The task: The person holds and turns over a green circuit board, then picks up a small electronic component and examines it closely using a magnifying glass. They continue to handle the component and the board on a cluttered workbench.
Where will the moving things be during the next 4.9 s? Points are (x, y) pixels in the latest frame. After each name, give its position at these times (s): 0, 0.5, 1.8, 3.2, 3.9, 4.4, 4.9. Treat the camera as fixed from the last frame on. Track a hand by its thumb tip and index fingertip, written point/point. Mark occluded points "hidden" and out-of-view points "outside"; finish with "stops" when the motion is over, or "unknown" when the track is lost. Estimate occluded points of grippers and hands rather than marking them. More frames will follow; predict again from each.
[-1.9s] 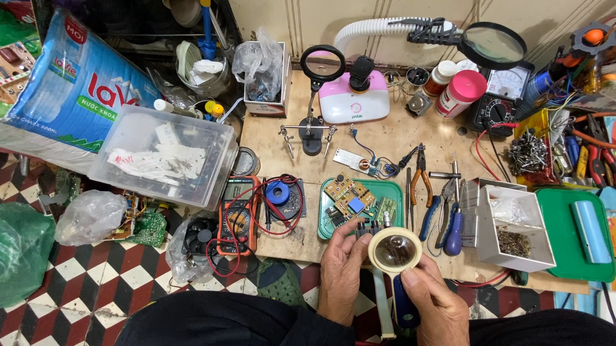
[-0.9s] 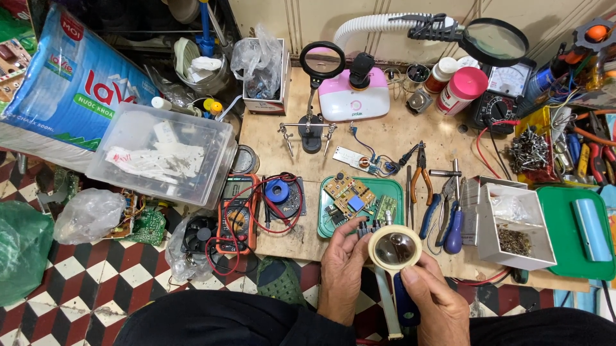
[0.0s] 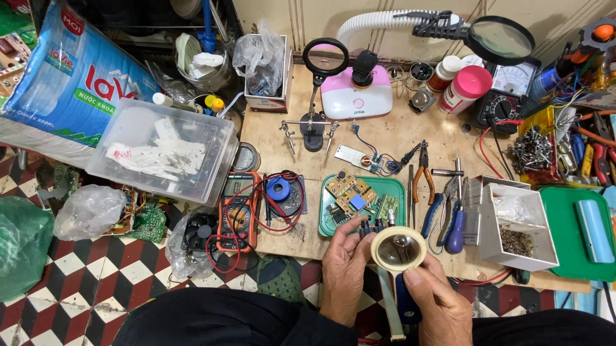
handheld magnifying glass with cream rim and blue handle: (398, 251) (399, 251) (439, 234) (426, 240) (428, 240) stops
green circuit board with knobs and ribbon cable: (370, 234) (370, 234) (379, 244) (377, 238) (378, 239) (378, 238) (368, 229)
left hand: (373, 236)/(368, 218) (372, 235)/(367, 218) (360, 232)/(360, 219) (357, 230)/(355, 217) (357, 230)/(355, 220) (356, 232)/(355, 224) (344, 227)/(344, 212)
right hand: (407, 271)/(400, 256) (408, 272)/(400, 257) (445, 255)/(433, 238) (396, 268)/(399, 271) (398, 268)/(405, 266) (401, 267)/(404, 262) (403, 265)/(410, 266)

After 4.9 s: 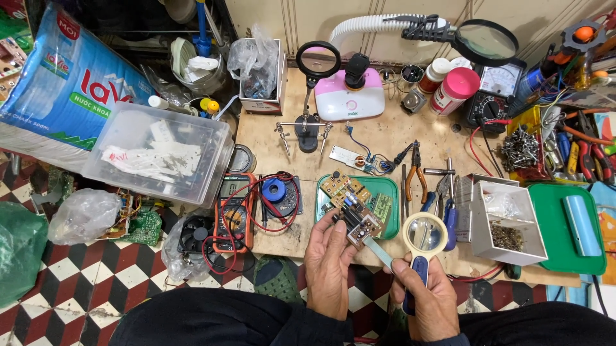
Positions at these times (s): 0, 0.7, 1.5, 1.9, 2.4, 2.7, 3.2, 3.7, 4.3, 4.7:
handheld magnifying glass with cream rim and blue handle: (424, 236) (428, 235) (429, 236) (434, 235) (437, 235) (436, 236) (435, 235) (447, 233) (431, 228) (431, 227)
green circuit board with knobs and ribbon cable: (362, 227) (362, 226) (363, 227) (377, 240) (384, 248) (387, 251) (386, 252) (397, 251) (396, 258) (393, 258)
left hand: (338, 224)/(338, 211) (340, 224)/(341, 208) (346, 229)/(352, 216) (354, 228)/(356, 212) (371, 237)/(371, 218) (376, 241)/(376, 220) (372, 238)/(372, 221) (380, 265)/(395, 246) (387, 258)/(385, 243) (384, 254)/(385, 244)
right hand: (397, 261)/(404, 262) (412, 257)/(407, 258) (401, 260)/(406, 259) (408, 258)/(412, 260) (407, 255)/(414, 255) (403, 256)/(412, 255) (404, 258)/(412, 258) (415, 254)/(424, 255) (419, 250)/(413, 243) (421, 250)/(413, 242)

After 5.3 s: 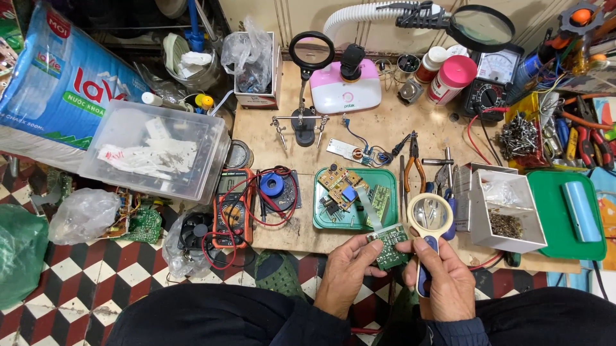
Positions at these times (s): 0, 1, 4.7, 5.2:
handheld magnifying glass with cream rim and blue handle: (429, 216) (445, 220) hidden hidden
green circuit board with knobs and ribbon cable: (390, 247) (374, 136) hidden hidden
yellow circuit board with blue relay: (343, 185) (343, 185) (459, 62) (456, 68)
left hand: (379, 241)/(386, 240) (372, 130)/(367, 125) (477, 59)/(461, 14) (479, 63)/(469, 48)
right hand: (418, 240)/(410, 232) (434, 240)/(417, 240) unknown

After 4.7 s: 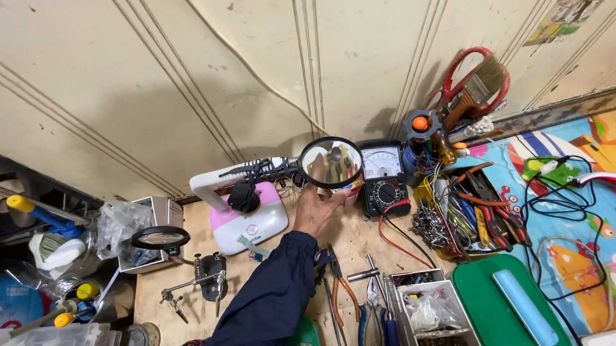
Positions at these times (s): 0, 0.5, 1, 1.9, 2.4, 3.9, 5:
left hand: (346, 192)/(318, 151) (351, 194)/(341, 174) outside/(241, 315) outside outside outside outside

